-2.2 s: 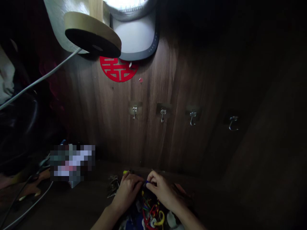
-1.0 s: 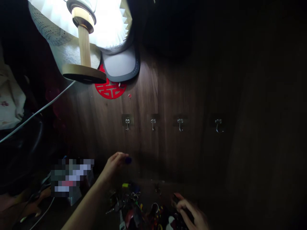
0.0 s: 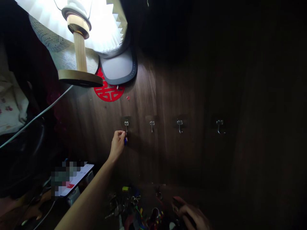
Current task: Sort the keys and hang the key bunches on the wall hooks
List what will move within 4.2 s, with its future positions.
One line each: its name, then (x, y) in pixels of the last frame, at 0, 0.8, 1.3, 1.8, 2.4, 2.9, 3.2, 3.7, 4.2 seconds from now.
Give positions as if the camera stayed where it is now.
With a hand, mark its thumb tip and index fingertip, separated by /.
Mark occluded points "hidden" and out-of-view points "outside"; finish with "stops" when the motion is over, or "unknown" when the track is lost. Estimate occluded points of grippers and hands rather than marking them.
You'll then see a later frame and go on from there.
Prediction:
key ring with red rectangular tag: hidden (128, 223) (125, 213) (124, 203) (122, 196) stops
keychain with yellow tag: (125, 188) (125, 188) (125, 188) (109, 181) stops
keys with red cord loop: outside outside outside outside outside (145, 211) (143, 203) stops
panda keychain with yellow ring: outside outside outside outside (178, 229) (168, 223) (166, 215) stops
multicolored braided cord keychain: hidden outside outside outside (153, 209) stops
left hand: (126, 131)/(124, 134) (124, 176)/(125, 174) (133, 202)/(140, 201) (117, 193)/(122, 191) outside (129, 203)/(139, 193) (122, 215)/(130, 218) (124, 218)/(133, 215) (136, 215)/(143, 208)
right hand: (183, 214)/(178, 218) (181, 215)/(178, 219) (181, 215)/(176, 218) outside (180, 215)/(179, 215) outside outside outside (181, 210)/(177, 210)

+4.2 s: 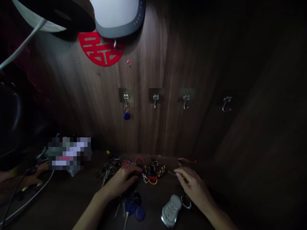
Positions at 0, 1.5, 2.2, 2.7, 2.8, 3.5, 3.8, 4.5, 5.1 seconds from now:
blue tag keychain with metal clasp: (135, 162) (135, 162) (114, 164) (111, 158) (111, 159) (122, 159) (124, 158) (130, 123) (126, 122)
key ring with red rectangular tag: (126, 164) (124, 169) (126, 175) stops
keys with red cord loop: (145, 170) (151, 189) stops
multicolored braided cord keychain: (159, 172) (172, 184) (175, 171) stops
left hand: (137, 179)/(144, 174) (110, 168)/(117, 166) (115, 168)/(116, 163) (115, 156)/(110, 158) (116, 154)/(111, 157) (121, 153)/(120, 156) (121, 153)/(121, 155) (122, 153)/(120, 152) (121, 153)/(120, 151)
right hand: (178, 174)/(174, 174) (175, 176)/(172, 177) (174, 177)/(173, 179) (175, 177)/(172, 177) (175, 176)/(172, 177) (138, 162)/(136, 163) (135, 149)/(136, 152) (127, 111)/(126, 106) (122, 110)/(129, 111)

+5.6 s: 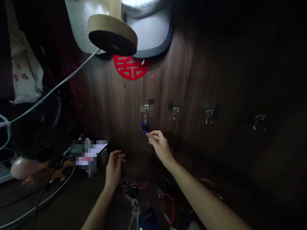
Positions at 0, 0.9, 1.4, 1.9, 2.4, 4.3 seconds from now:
key ring with dark key and slim pendant: hidden (126, 184) (126, 179) (125, 174) (123, 172) (144, 180)
left hand: (121, 156)/(121, 153) (125, 172)/(129, 170) (134, 187)/(138, 179) (122, 171)/(126, 171) (117, 174)/(122, 172) (142, 166)/(139, 171)
right hand: (149, 138)/(151, 136) (168, 211)/(164, 217) (169, 211)/(165, 216) (169, 210)/(165, 217) (168, 211)/(164, 217) (170, 196)/(163, 195)

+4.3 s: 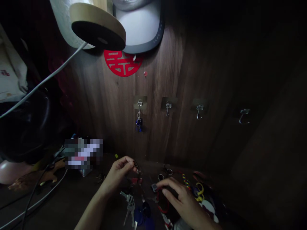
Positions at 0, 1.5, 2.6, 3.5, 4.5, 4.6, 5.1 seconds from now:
key ring with dark key and slim pendant: (138, 175) (138, 134) stops
key ring with red rectangular tag: (134, 181) (134, 181) (134, 181) (134, 181) (125, 170) (126, 169) (132, 166)
left hand: (135, 162)/(133, 167) (129, 155)/(131, 159) (124, 157)/(124, 158) (119, 172)/(125, 172) (127, 159)/(127, 156) (127, 157)/(127, 156) (132, 160)/(132, 153)
right hand: (163, 189)/(157, 189) (136, 115)/(138, 119) (144, 164)/(141, 166) (162, 200)/(158, 205) stops

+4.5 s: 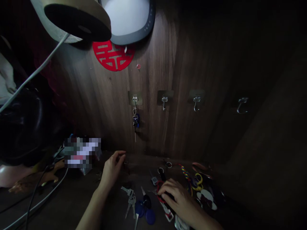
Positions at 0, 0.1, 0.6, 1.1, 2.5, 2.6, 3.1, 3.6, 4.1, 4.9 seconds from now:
key ring with red rectangular tag: (125, 166) (125, 165) (131, 162) (142, 171) (136, 123) (135, 124) (136, 126) stops
left hand: (125, 155)/(126, 153) (125, 154)/(126, 153) (130, 156)/(130, 150) (140, 164)/(140, 155) (119, 149)/(122, 149) (116, 148)/(119, 149) (95, 148)/(98, 148) (113, 152)/(114, 152) (112, 158)/(117, 151) (123, 157)/(125, 155)
right hand: (162, 193)/(158, 198) (163, 193)/(158, 198) (163, 192)/(158, 197) (146, 160)/(142, 162) (136, 114)/(137, 118) (137, 118)/(138, 121) (148, 156)/(149, 161) (172, 190)/(173, 195) stops

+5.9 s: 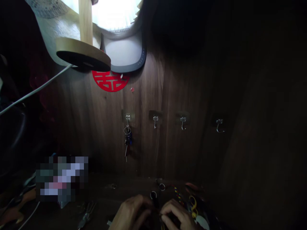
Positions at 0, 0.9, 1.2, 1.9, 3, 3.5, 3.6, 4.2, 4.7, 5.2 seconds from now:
small dark key on a ring: (112, 187) (112, 187) (112, 187) hidden (125, 191) (139, 201) (143, 202) (148, 208) (151, 206) (154, 216)
left hand: (147, 213)/(151, 210) (129, 192)/(134, 184) (127, 191)/(132, 183) (110, 182)/(113, 177) (127, 188)/(126, 195) (140, 192)/(137, 199) (143, 194)/(140, 202) (148, 200)/(146, 204) (150, 211)/(149, 203) (155, 219)/(158, 229)

